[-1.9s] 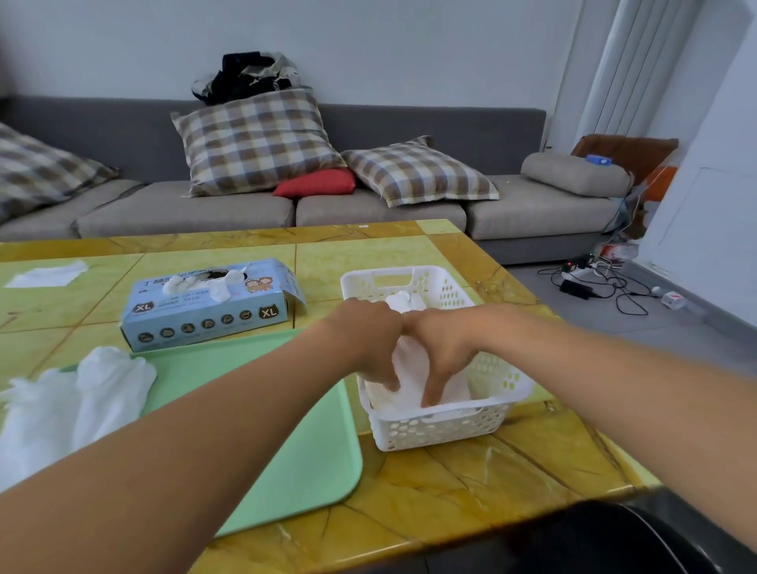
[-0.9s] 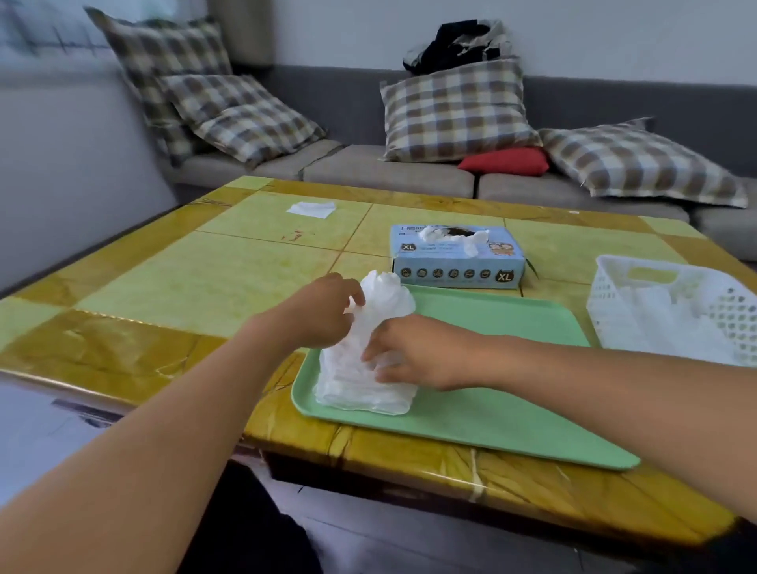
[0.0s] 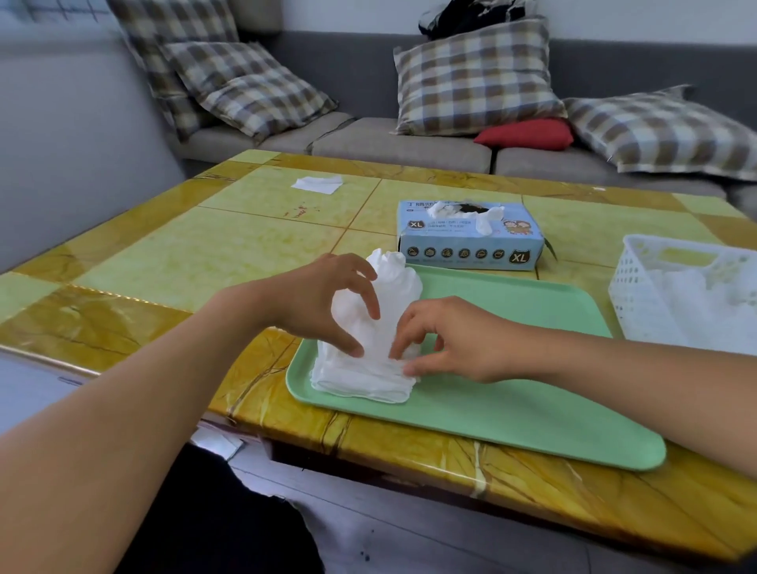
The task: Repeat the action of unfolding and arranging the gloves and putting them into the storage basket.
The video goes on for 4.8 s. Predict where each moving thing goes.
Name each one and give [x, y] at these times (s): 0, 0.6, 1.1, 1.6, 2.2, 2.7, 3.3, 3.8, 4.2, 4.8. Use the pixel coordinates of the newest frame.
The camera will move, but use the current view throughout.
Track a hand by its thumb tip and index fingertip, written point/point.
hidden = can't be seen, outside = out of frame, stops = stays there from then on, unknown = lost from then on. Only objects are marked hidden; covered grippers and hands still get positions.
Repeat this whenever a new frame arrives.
white disposable glove: [376, 329] [385, 317] [389, 323] [392, 321] [438, 347] [538, 306] [583, 191] [548, 342] [553, 397] [553, 397]
left hand: [365, 356]/[384, 319] [370, 365]/[382, 279] [385, 381]/[384, 354] [354, 325]/[375, 320] [337, 326]/[359, 323] [550, 271]/[542, 250] [531, 162]/[539, 166] [513, 376]/[511, 370] [513, 377]/[508, 358] [386, 271]/[392, 270]
right hand: [400, 371]/[388, 357] [440, 354]/[443, 355] [420, 388]/[405, 358] [419, 365]/[422, 360] [510, 389]/[491, 404] [554, 227]/[520, 214] [599, 169]/[620, 109] [560, 385]/[561, 383] [531, 364]/[514, 323] [376, 347]/[371, 317]

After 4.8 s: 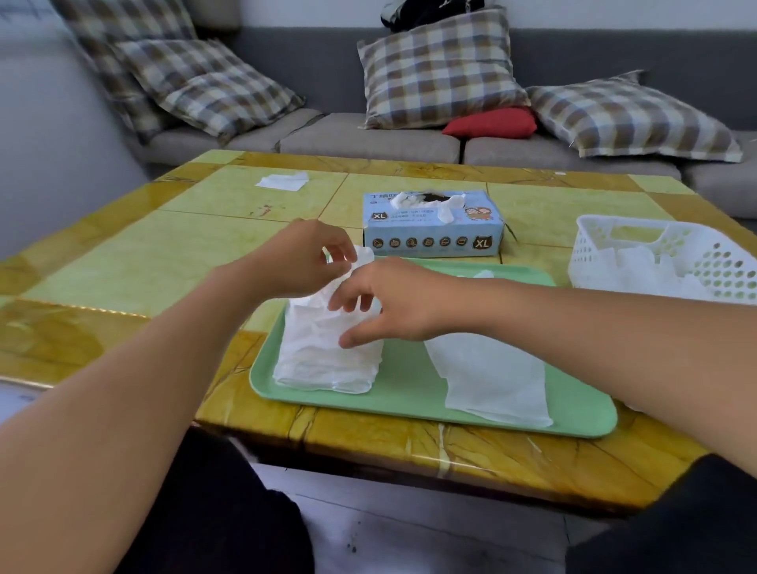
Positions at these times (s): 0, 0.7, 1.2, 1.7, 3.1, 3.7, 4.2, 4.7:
white disposable glove: [491, 367] [491, 367] [491, 367] [491, 367] hidden hidden [512, 350] [534, 321]
white disposable glove: [325, 329] [403, 289] [484, 261] [488, 278] [492, 335] [491, 342] [493, 344] [510, 319]
left hand: [346, 263]/[352, 262] [355, 176]/[409, 257] [479, 202]/[503, 203] [468, 221]/[503, 199] [460, 384]/[469, 376] [451, 400]/[463, 381] [461, 404]/[469, 390] [502, 309]/[488, 322]
right hand: [336, 339]/[332, 310] [424, 229]/[396, 246] [527, 213]/[492, 207] [524, 247]/[497, 257] [523, 397]/[499, 368] [533, 421]/[507, 386] [529, 412]/[519, 395] [499, 382]/[512, 350]

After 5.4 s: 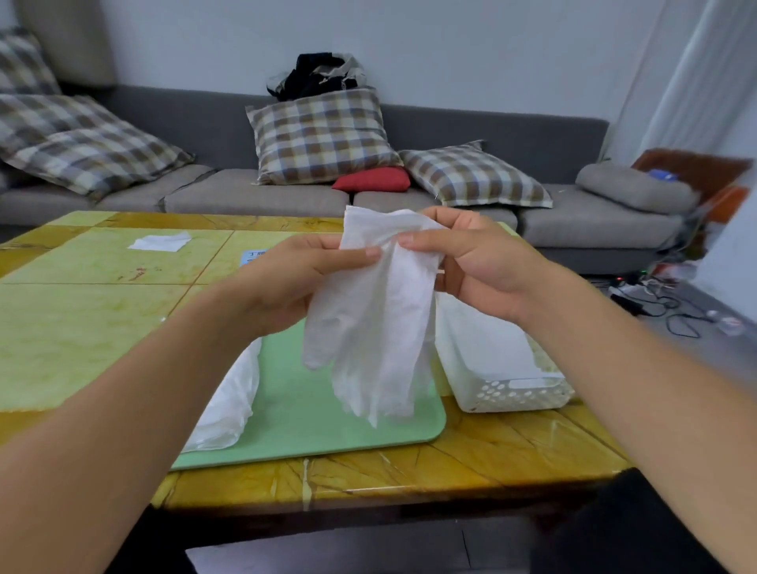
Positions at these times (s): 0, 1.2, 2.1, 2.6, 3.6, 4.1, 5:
white disposable glove: [376, 314] [547, 187] [510, 342] hidden hidden hidden hidden
white disposable glove: [373, 310] [554, 178] [512, 336] [467, 324] stops
white disposable glove: [227, 396] [227, 396] [227, 396] [227, 396] [227, 396] [227, 396] [207, 376]
left hand: [377, 255]/[389, 257] [526, 146]/[537, 146] [482, 339]/[468, 325] [479, 351]/[460, 331] [184, 370]/[180, 328] [217, 391]/[220, 336] [192, 434]/[209, 337]
right hand: [397, 243]/[399, 227] [562, 154]/[555, 145] [496, 340]/[480, 321] [494, 361]/[476, 299] [195, 404]/[201, 371] [240, 399]/[244, 403] [255, 421]/[234, 415]

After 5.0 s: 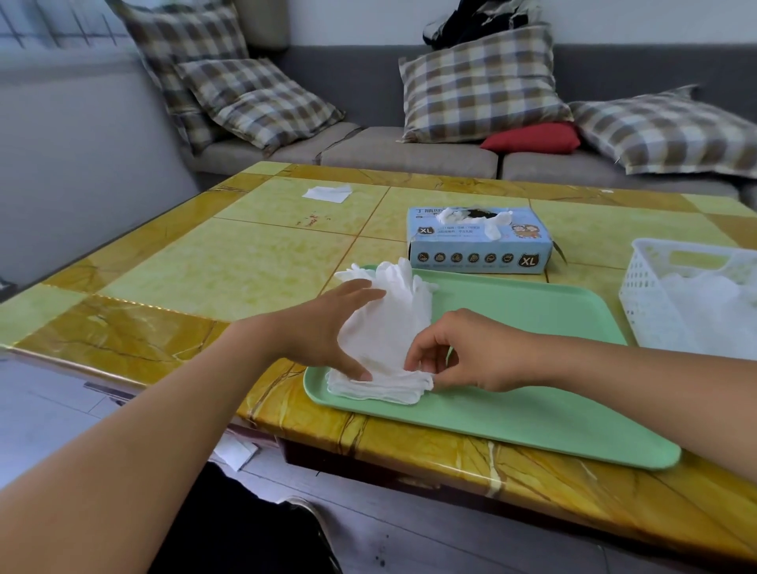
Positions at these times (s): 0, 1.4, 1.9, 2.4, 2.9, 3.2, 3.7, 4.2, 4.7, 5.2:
white disposable glove: [388, 329] [569, 289] [554, 336] [544, 362] stops
white disposable glove: hidden [398, 303] [398, 303] [398, 303] [398, 303] [391, 333] [453, 288] [525, 293] [582, 153] [525, 330]
left hand: [371, 381]/[385, 289] [534, 215]/[534, 212] [511, 397]/[513, 388] [505, 398]/[495, 350] [402, 303]/[397, 304] [386, 287]/[373, 307] [415, 186]/[459, 251] [509, 241]/[533, 242] [546, 148]/[579, 148] [505, 350]/[518, 349]
right hand: [430, 384]/[409, 373] [573, 230]/[558, 229] [571, 382]/[562, 386] [547, 368]/[549, 343] [412, 387]/[398, 366] [425, 356]/[430, 364] [499, 224]/[464, 232] [572, 258]/[530, 262] [604, 176]/[595, 156] [560, 346]/[544, 348]

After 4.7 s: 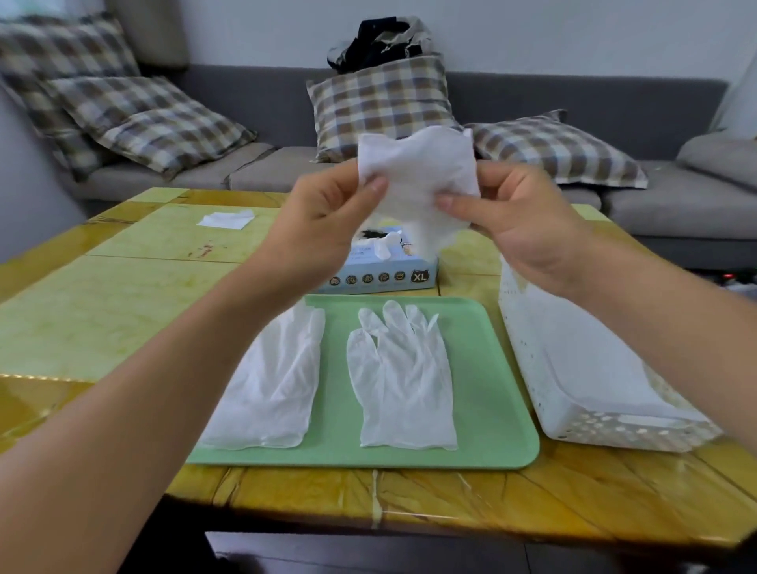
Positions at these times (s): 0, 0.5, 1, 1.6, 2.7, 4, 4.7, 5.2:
white disposable glove: [405, 379] [405, 379] hidden hidden [511, 307] [622, 328] hidden hidden
white disposable glove: [418, 183] [406, 350] [403, 378] [403, 378] [492, 302] [608, 325] [574, 329] [574, 329]
left hand: [381, 180]/[411, 180] [389, 372]/[402, 369] [372, 425]/[391, 417] [388, 400]/[389, 369] [490, 237]/[501, 223] [587, 385]/[591, 370] [576, 377]/[565, 344] [598, 376]/[573, 325]
right hand: [440, 203]/[431, 185] [439, 360]/[426, 365] [451, 382]/[423, 385] [435, 390]/[416, 375] [552, 210]/[503, 208] [647, 382]/[641, 376] [573, 317]/[569, 277] [599, 391]/[566, 321]

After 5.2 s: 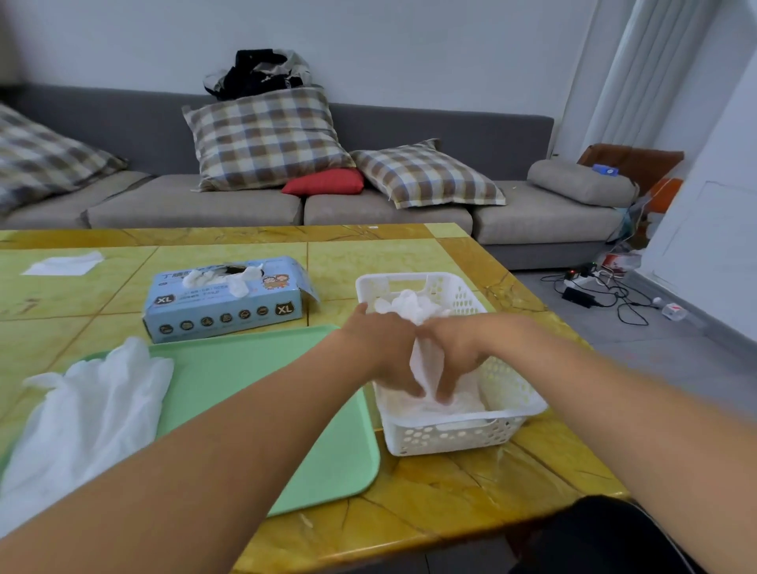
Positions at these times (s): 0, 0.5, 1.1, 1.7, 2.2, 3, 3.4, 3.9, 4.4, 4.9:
white disposable glove: [89, 420] [89, 420] [89, 420] [131, 372] [139, 358] [196, 323] [206, 432] [149, 463] stops
white disposable glove: hidden hidden hidden [85, 471] [85, 471] [85, 471] [85, 471] [85, 471] [85, 471] [99, 411]
left hand: [430, 386]/[415, 340] [70, 404]/[86, 374] [60, 450]/[22, 464] [55, 431]/[91, 371] [122, 301]/[145, 317] [186, 329]/[197, 317] [209, 479]/[216, 463] [111, 397]/[104, 398] [55, 444]/[43, 457] [26, 422]/[49, 394]
right hand: [437, 399]/[415, 336] [67, 492]/[62, 444] [75, 532]/[77, 512] [161, 346]/[144, 360] [161, 336]/[160, 344] [246, 321]/[240, 315] [267, 449]/[273, 437] [94, 490]/[83, 438] [104, 516]/[103, 493] [126, 398]/[119, 415]

